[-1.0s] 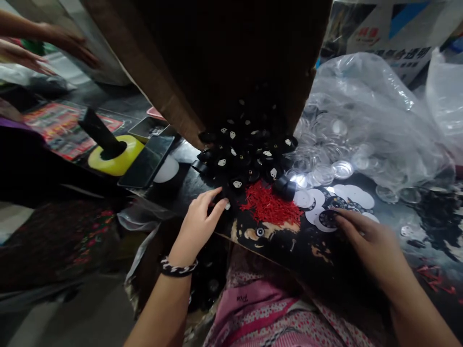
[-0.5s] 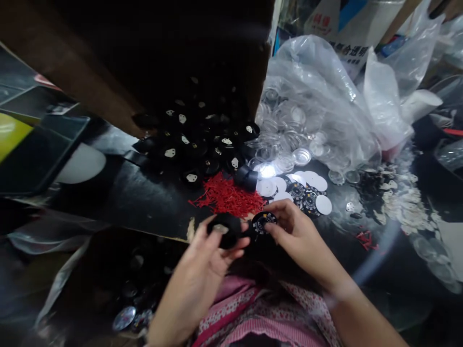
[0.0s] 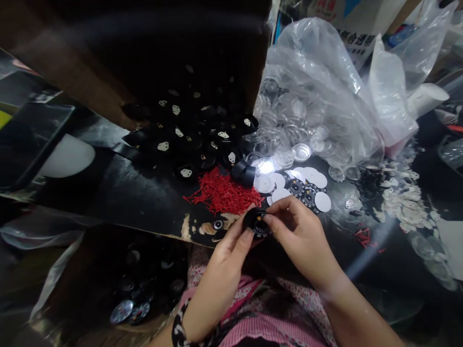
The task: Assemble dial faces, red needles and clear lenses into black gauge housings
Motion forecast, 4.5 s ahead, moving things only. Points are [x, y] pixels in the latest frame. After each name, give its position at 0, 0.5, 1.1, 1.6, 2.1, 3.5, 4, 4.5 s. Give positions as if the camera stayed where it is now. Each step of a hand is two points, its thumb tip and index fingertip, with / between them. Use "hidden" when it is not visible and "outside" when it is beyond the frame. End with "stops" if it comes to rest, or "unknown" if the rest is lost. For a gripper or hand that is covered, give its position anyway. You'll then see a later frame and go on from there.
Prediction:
black gauge housing: [256, 222] [254, 239] [231, 223] [229, 210] [247, 218] [245, 219] [249, 216] [257, 221]
black printed dial face: [259, 224] [256, 242] [232, 224] [229, 209] [249, 220] [247, 219] [252, 220] [257, 221]
white-backed dial face: hidden hidden hidden hidden hidden [265, 183] [257, 205] [274, 201]
red gauge needle: hidden hidden hidden [244, 222] [251, 226] [247, 219] [251, 220] [256, 220]
clear round lens: hidden hidden hidden hidden hidden hidden [255, 206] [258, 220]
left hand: [251, 227]/[254, 210] [258, 245]/[260, 226] [231, 225]/[230, 212] [230, 215]/[222, 194] [251, 225]/[247, 211] [236, 219]/[242, 206] [240, 208]/[252, 203] [251, 219]/[258, 210]
right hand: [265, 217]/[267, 216] [270, 239]/[264, 227] [261, 205]/[262, 206] [254, 223]/[255, 227] [261, 224]/[260, 233] [266, 188]/[262, 178] [258, 227]/[247, 217] [284, 196]/[277, 185]

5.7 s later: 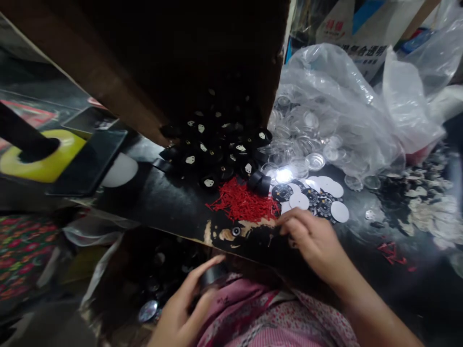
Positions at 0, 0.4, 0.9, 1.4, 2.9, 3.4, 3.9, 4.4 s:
black gauge housing: [209, 183] [203, 183] [259, 241] [248, 222] [247, 238] [247, 223] [261, 220] [265, 227]
black printed dial face: hidden hidden [288, 217] [270, 226] [249, 239] [250, 222] [264, 221] [268, 228]
left hand: [214, 281]/[218, 255] [216, 186]/[207, 163] [258, 258]/[256, 232] [235, 214]/[251, 204] [248, 238]/[250, 226] [250, 223]/[251, 212] [266, 227]/[263, 211] [269, 236]/[266, 220]
right hand: [281, 215]/[274, 226] [256, 251]/[258, 262] [285, 221]/[271, 207] [284, 228]/[275, 225] [276, 212]/[279, 215] [269, 224]/[270, 222] [273, 229]/[271, 234] [275, 234]/[278, 243]

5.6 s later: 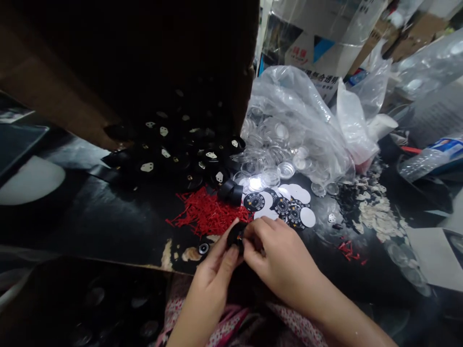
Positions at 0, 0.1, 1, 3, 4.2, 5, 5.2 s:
black gauge housing: [231, 193] [231, 193] [231, 193] [231, 203] [246, 243] [223, 254] [210, 250]
black printed dial face: hidden hidden hidden hidden [250, 243] [224, 254] [212, 248]
left hand: [236, 244]/[238, 227] [232, 244]/[234, 224] [240, 240]/[244, 225] [217, 212]/[212, 189] [242, 244]/[248, 227] [226, 259]/[226, 240] [210, 250]/[214, 233]
right hand: [247, 239]/[245, 242] [251, 221]/[249, 227] [248, 230]/[242, 225] [228, 216]/[237, 182] [256, 239]/[260, 239] [252, 243]/[249, 244] [241, 229]/[247, 230]

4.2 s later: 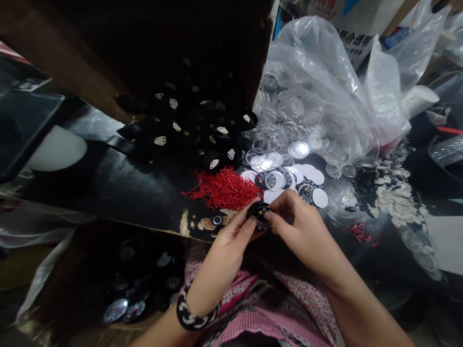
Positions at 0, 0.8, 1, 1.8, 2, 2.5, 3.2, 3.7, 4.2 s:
black gauge housing: [258, 216] [235, 225] [224, 220] [227, 208] [225, 209] [229, 213] [233, 219] [249, 213] [248, 219]
black printed dial face: [261, 216] [236, 225] [224, 219] [228, 208] [226, 209] [230, 214] [234, 220] [252, 214] [251, 222]
red gauge needle: hidden hidden hidden hidden hidden [252, 215] [255, 219] [254, 221] [252, 228]
left hand: [254, 217]/[259, 201] [238, 229]/[238, 213] [223, 219]/[226, 206] [227, 209]/[230, 197] [221, 211]/[228, 199] [226, 213]/[237, 203] [229, 216]/[233, 201] [251, 221]/[251, 206] [251, 226]/[250, 214]
right hand: [268, 213]/[271, 213] [263, 217]/[260, 218] [252, 204]/[257, 206] [257, 208]/[255, 210] [262, 207]/[259, 210] [259, 214]/[257, 214] [262, 217]/[267, 223] [261, 221]/[260, 228] [261, 227]/[262, 238]

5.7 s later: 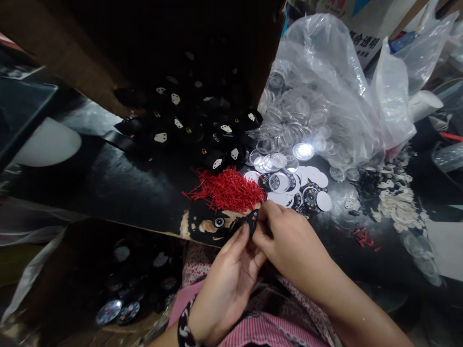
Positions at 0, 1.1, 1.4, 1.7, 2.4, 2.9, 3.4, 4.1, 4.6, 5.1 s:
black gauge housing: [248, 225] [259, 232] [249, 234] [246, 240] hidden hidden hidden hidden hidden hidden
black gauge housing: [216, 164] [216, 164] [216, 164] [216, 164] [179, 170] [189, 159] [244, 212] [263, 222] [261, 238] [227, 218]
black printed dial face: hidden hidden hidden hidden hidden [279, 208] [293, 206] [266, 225] [264, 241] [228, 219]
clear round lens: hidden [261, 232] [251, 233] [248, 240] hidden hidden hidden hidden hidden hidden
left hand: [250, 222]/[257, 217] [268, 232]/[268, 212] [256, 229]/[257, 212] [253, 248]/[248, 217] [192, 185]/[189, 163] [202, 168]/[191, 146] [230, 204]/[250, 201] [260, 223]/[265, 209] [264, 245]/[263, 223] [226, 218]/[229, 204]
right hand: [260, 223]/[259, 224] [265, 209]/[264, 218] [256, 198]/[258, 221] [252, 198]/[251, 223] [242, 239]/[240, 251] [280, 215]/[277, 196] [295, 200]/[295, 204] [277, 218]/[266, 212] [275, 235]/[271, 228] [253, 205]/[257, 209]

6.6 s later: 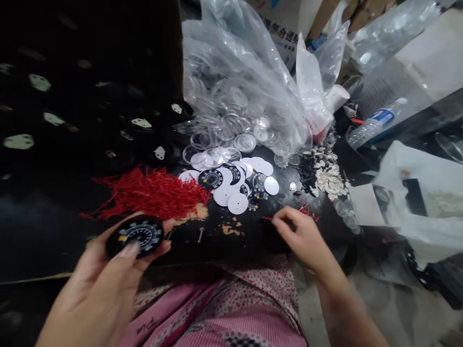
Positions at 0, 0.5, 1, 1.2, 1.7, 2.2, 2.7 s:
black gauge housing: [162, 228] [139, 237] [159, 236] [153, 243] [166, 242] [128, 238] hidden
black printed dial face: [165, 227] [142, 237] [161, 236] [154, 242] [168, 241] [129, 238] hidden
red gauge needle: hidden hidden hidden hidden hidden [194, 228] [181, 242]
right hand: [278, 219]/[278, 226] [205, 214]/[206, 216] [208, 209]/[211, 213] [206, 214]/[207, 218] [200, 229]/[203, 230] [201, 227]/[204, 231] [197, 236]/[194, 242]

